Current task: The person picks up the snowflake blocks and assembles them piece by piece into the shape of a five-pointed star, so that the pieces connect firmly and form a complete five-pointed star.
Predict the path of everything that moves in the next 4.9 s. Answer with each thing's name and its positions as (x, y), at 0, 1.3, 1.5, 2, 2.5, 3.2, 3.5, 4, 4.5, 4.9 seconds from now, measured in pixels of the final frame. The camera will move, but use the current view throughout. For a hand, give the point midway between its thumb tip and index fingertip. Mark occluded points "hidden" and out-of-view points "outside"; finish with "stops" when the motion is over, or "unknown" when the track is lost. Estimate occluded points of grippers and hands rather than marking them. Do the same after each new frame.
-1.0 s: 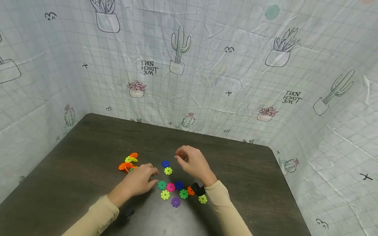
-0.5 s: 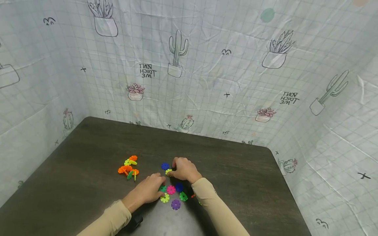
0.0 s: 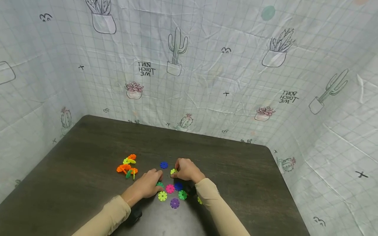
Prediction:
teal snowflake block: (160, 185) (176, 146) (177, 147) (177, 149) (176, 152) (163, 141) (164, 142) (168, 142) (169, 141) (171, 142)
yellow snowflake block: (174, 172) (184, 144) (184, 146) (183, 147) (181, 149) (169, 137) (171, 139) (174, 139) stops
blue snowflake block: (164, 165) (164, 165) (164, 165) (164, 165) (164, 165) (164, 165) (163, 165) (170, 165) (180, 142) (183, 143)
left hand: (170, 186) (183, 141) (185, 141) (185, 144) (183, 146) (170, 136) (172, 136) (175, 137) stops
right hand: (180, 173) (193, 144) (194, 145) (194, 146) (191, 148) (174, 156) (170, 162) (176, 166) (185, 143) (190, 144)

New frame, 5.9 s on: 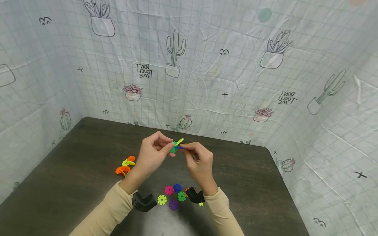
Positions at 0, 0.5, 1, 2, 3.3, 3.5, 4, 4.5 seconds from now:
teal snowflake block: (174, 148) (174, 148) (164, 145) (138, 164) stops
yellow snowflake block: (179, 142) (179, 141) (169, 139) (145, 163) hidden hidden hidden hidden
blue snowflake block: (179, 147) (179, 148) (171, 145) hidden hidden hidden hidden hidden
yellow snowflake block: (162, 199) (162, 199) (162, 199) (162, 199) (168, 161) (174, 143) (187, 142) (185, 144)
pink snowflake block: (169, 190) (169, 190) (169, 190) (169, 190) (185, 156) (194, 142) stops
left hand: (180, 143) (180, 142) (171, 140) (152, 159) (179, 163) (183, 143) (194, 138) (194, 140)
right hand: (187, 147) (186, 148) (185, 143) (194, 154) (193, 158) (202, 144) (206, 140) (205, 143)

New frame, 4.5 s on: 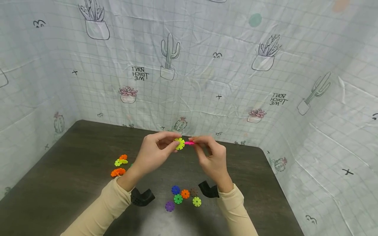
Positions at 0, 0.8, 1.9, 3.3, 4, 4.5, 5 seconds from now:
yellow snowflake block: (180, 144) (176, 146) (163, 138) (165, 141) (166, 142) (167, 144) (167, 146)
pink snowflake block: (190, 143) (183, 146) (171, 135) (172, 135) (173, 136) (174, 139) (174, 141)
blue snowflake block: (175, 190) (175, 190) (175, 190) (167, 190) (177, 143) (170, 143) (169, 144)
left hand: (188, 141) (184, 143) (173, 137) (175, 139) (176, 140) (177, 142) (178, 145)
right hand: (199, 143) (192, 144) (182, 187) (176, 190) (187, 146) (186, 146) (184, 147)

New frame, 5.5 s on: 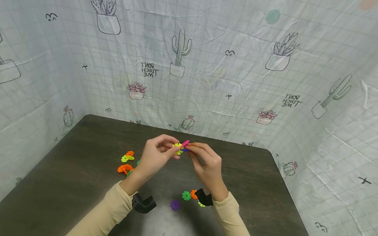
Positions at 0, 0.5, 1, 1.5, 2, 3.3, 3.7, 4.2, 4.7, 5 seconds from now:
yellow snowflake block: (178, 149) (171, 144) (169, 143) (169, 143) (170, 144) (174, 147) (174, 149) (174, 150) (176, 148) (175, 146)
pink snowflake block: (185, 143) (179, 138) (177, 139) (177, 138) (179, 140) (183, 142) (182, 144) (182, 146) (184, 143) (181, 140)
blue snowflake block: (185, 150) (180, 146) (178, 145) (179, 145) (179, 147) (183, 150) (182, 151) (181, 153) (184, 150) (182, 146)
purple snowflake block: (175, 205) (175, 205) (175, 203) (176, 202) (192, 149) (191, 151) (189, 153) (189, 155) (190, 152) (189, 149)
left hand: (186, 145) (179, 141) (178, 141) (178, 140) (179, 140) (183, 143) (182, 146) (184, 147) (186, 144) (184, 142)
right hand: (193, 149) (185, 178) (181, 203) (182, 201) (198, 148) (198, 149) (197, 152) (195, 153) (198, 151) (197, 150)

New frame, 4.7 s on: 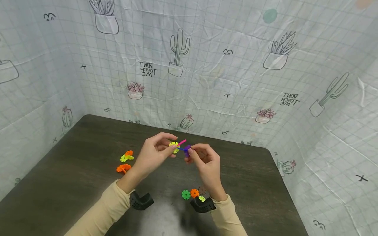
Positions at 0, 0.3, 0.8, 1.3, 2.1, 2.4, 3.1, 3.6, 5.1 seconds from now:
teal snowflake block: hidden hidden hidden hidden (139, 163) (152, 155) (192, 132) (200, 136) (197, 140)
yellow snowflake block: hidden hidden hidden hidden (144, 161) (146, 161) (190, 140) (193, 141) (188, 143)
blue snowflake block: hidden hidden hidden hidden (142, 166) (150, 163) (174, 154) (198, 146) (191, 149)
yellow snowflake block: (174, 147) (174, 145) (167, 143) (158, 140) (137, 134) (142, 129) (154, 134) (162, 137) (165, 139)
pink snowflake block: (182, 142) (179, 139) (171, 150) (160, 147) (140, 142) (143, 139) (156, 144) (165, 145) (168, 146)
blue snowflake block: (182, 149) (180, 145) (175, 146) (165, 145) (145, 138) (149, 136) (162, 140) (171, 141) (174, 143)
purple snowflake block: (188, 151) (187, 148) (182, 147) (173, 147) (154, 140) (156, 141) (169, 144) (178, 144) (181, 145)
left hand: (184, 143) (182, 141) (179, 147) (172, 145) (157, 136) (158, 134) (173, 141) (182, 143) (185, 144)
right hand: (196, 150) (195, 149) (189, 149) (182, 149) (153, 153) (146, 160) (199, 135) (206, 136) (201, 141)

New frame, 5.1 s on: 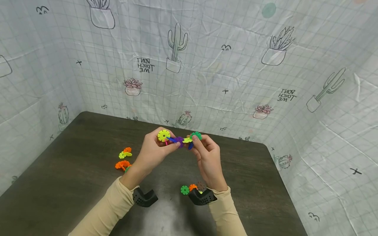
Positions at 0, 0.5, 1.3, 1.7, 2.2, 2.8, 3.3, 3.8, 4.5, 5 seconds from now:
teal snowflake block: (196, 137) (195, 137) (194, 139) (198, 139) (198, 138) (186, 122) (181, 116) (184, 117) (188, 119) (187, 118)
yellow snowflake block: (187, 140) (187, 141) (185, 143) (189, 143) (191, 143) (181, 129) (179, 123) (182, 124) (186, 127) (186, 126)
blue snowflake block: (190, 146) (190, 147) (188, 149) (194, 148) (195, 148) (186, 131) (185, 124) (188, 125) (192, 127) (193, 126)
yellow snowflake block: (164, 136) (162, 138) (163, 141) (167, 141) (169, 143) (158, 136) (159, 137) (163, 139) (167, 141) (168, 141)
pink snowflake block: (167, 143) (165, 145) (165, 148) (169, 151) (173, 155) (167, 142) (169, 141) (173, 143) (177, 145) (178, 145)
blue snowflake block: (172, 140) (171, 142) (171, 144) (174, 143) (178, 146) (168, 135) (169, 133) (172, 136) (176, 138) (177, 138)
purple snowflake block: (180, 142) (179, 143) (178, 145) (182, 145) (184, 147) (175, 135) (175, 131) (178, 132) (183, 135) (183, 134)
green snowflake block: (185, 190) (185, 190) (185, 190) (185, 190) (185, 190) (185, 190) (185, 188) (180, 173) (188, 145) (186, 144)
left hand: (184, 141) (183, 143) (184, 145) (185, 142) (183, 145) (173, 136) (172, 136) (176, 138) (179, 140) (180, 140)
right hand: (200, 137) (197, 138) (196, 140) (200, 139) (202, 138) (189, 165) (190, 188) (189, 171) (198, 144) (196, 144)

